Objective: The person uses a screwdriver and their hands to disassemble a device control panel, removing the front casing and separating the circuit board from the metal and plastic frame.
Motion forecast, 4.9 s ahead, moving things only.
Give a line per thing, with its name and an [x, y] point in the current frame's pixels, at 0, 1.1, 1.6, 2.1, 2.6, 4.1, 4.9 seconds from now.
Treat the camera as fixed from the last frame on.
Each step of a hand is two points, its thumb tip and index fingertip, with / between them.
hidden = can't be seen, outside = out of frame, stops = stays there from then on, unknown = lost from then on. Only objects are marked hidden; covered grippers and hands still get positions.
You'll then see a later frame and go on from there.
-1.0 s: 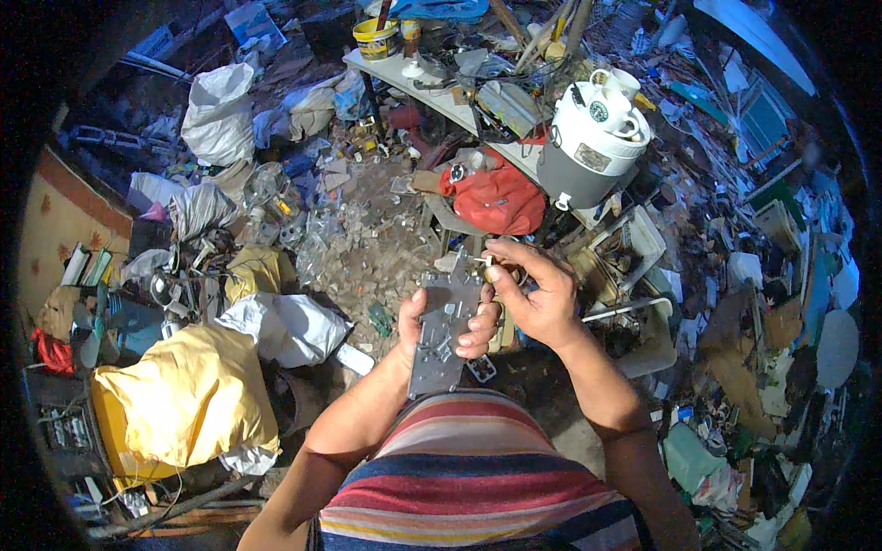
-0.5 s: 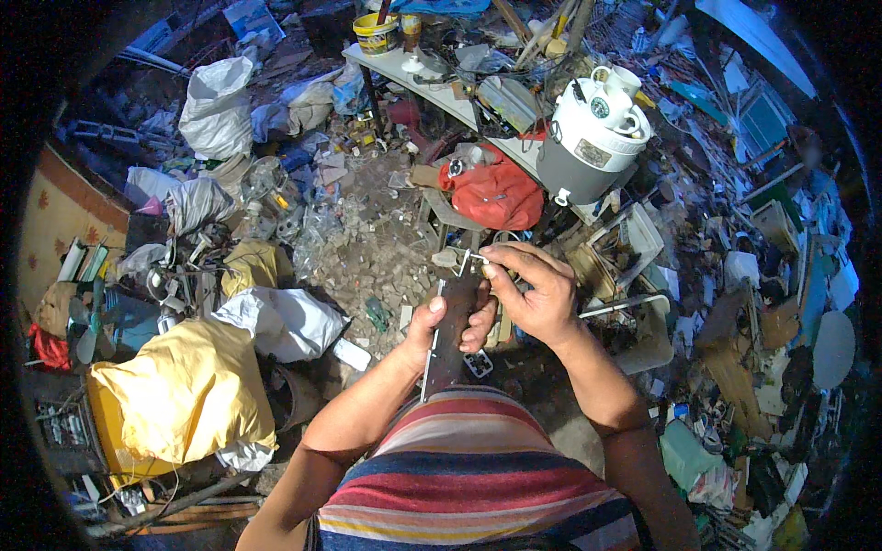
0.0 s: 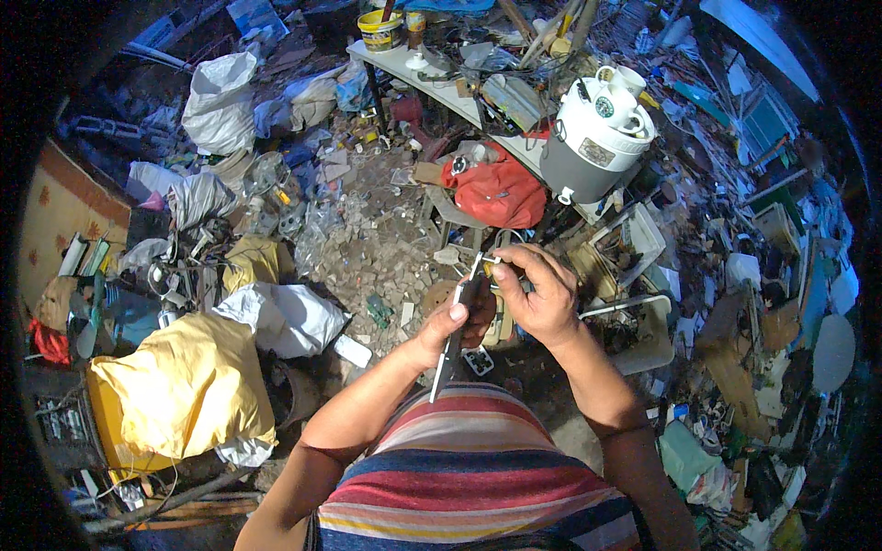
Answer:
flat gray metal plate: [453, 331] [462, 335] [465, 337] [471, 339] [477, 344] [400, 354] [338, 375]
small white plastic piece: [495, 260] [504, 274] [506, 276] hidden hidden hidden hidden
left hand: [460, 311]/[482, 300] [471, 320]/[494, 302] [477, 326]/[498, 293] [487, 327]/[499, 298] [495, 326]/[493, 309] [410, 325]/[421, 322] [340, 380]/[331, 386]
right hand: [497, 266]/[504, 253] [500, 289]/[508, 257] [497, 282]/[509, 271] [499, 284]/[508, 268] [517, 281]/[515, 275] [448, 308]/[451, 318] [523, 371]/[530, 376]

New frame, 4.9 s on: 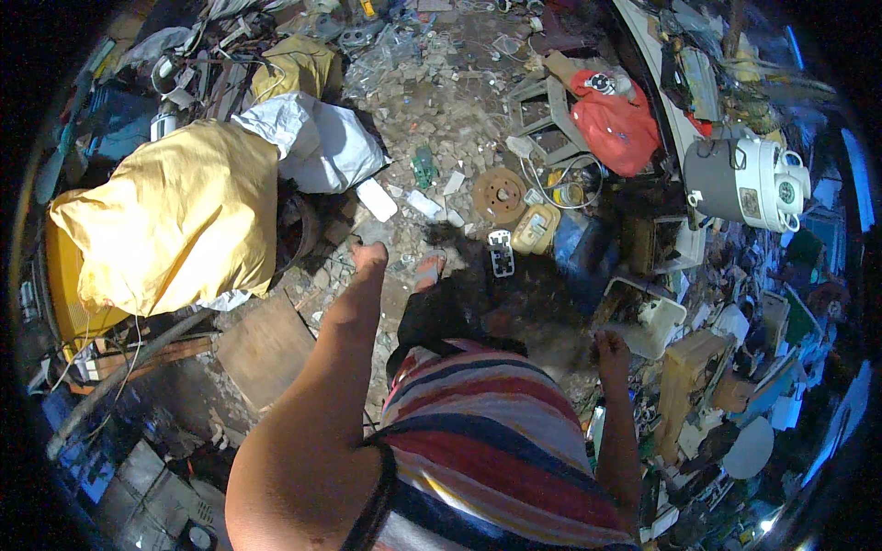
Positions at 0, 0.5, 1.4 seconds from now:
left hand: [373, 244]/[356, 246] [383, 253]/[372, 244] [447, 196]/[444, 200]
right hand: [598, 333]/[595, 338] [583, 337]/[585, 341] [539, 408]/[539, 407]

